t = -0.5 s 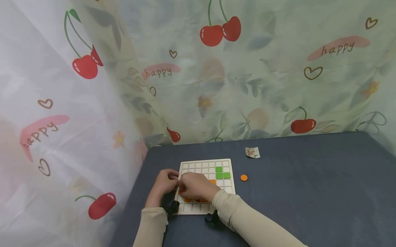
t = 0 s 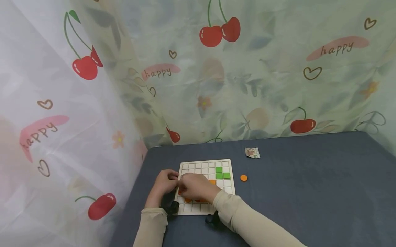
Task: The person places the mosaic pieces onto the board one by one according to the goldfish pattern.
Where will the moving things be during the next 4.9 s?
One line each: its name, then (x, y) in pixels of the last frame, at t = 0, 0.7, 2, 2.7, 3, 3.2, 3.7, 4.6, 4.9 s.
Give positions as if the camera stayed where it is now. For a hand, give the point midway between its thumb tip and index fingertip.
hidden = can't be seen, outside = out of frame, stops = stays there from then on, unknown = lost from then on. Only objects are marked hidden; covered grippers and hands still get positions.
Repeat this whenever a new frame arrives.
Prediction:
orange round mosaic piece: (244, 178) (244, 178) hidden (244, 178) (244, 178) (244, 178) (243, 178) (206, 181) (195, 178)
right hand: (183, 191) (200, 182) (238, 173) (242, 177) (241, 177) (241, 177) (239, 177) (204, 178) (193, 177)

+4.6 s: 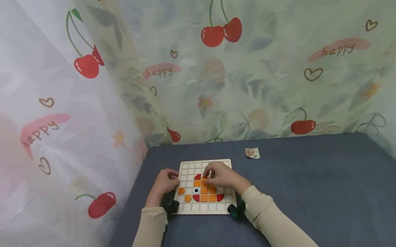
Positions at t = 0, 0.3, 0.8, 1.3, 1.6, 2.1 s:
orange round mosaic piece: (205, 180) (195, 178) (184, 177) stops
right hand: (204, 178) (193, 177) (184, 177) (183, 176) (189, 173) (223, 167)

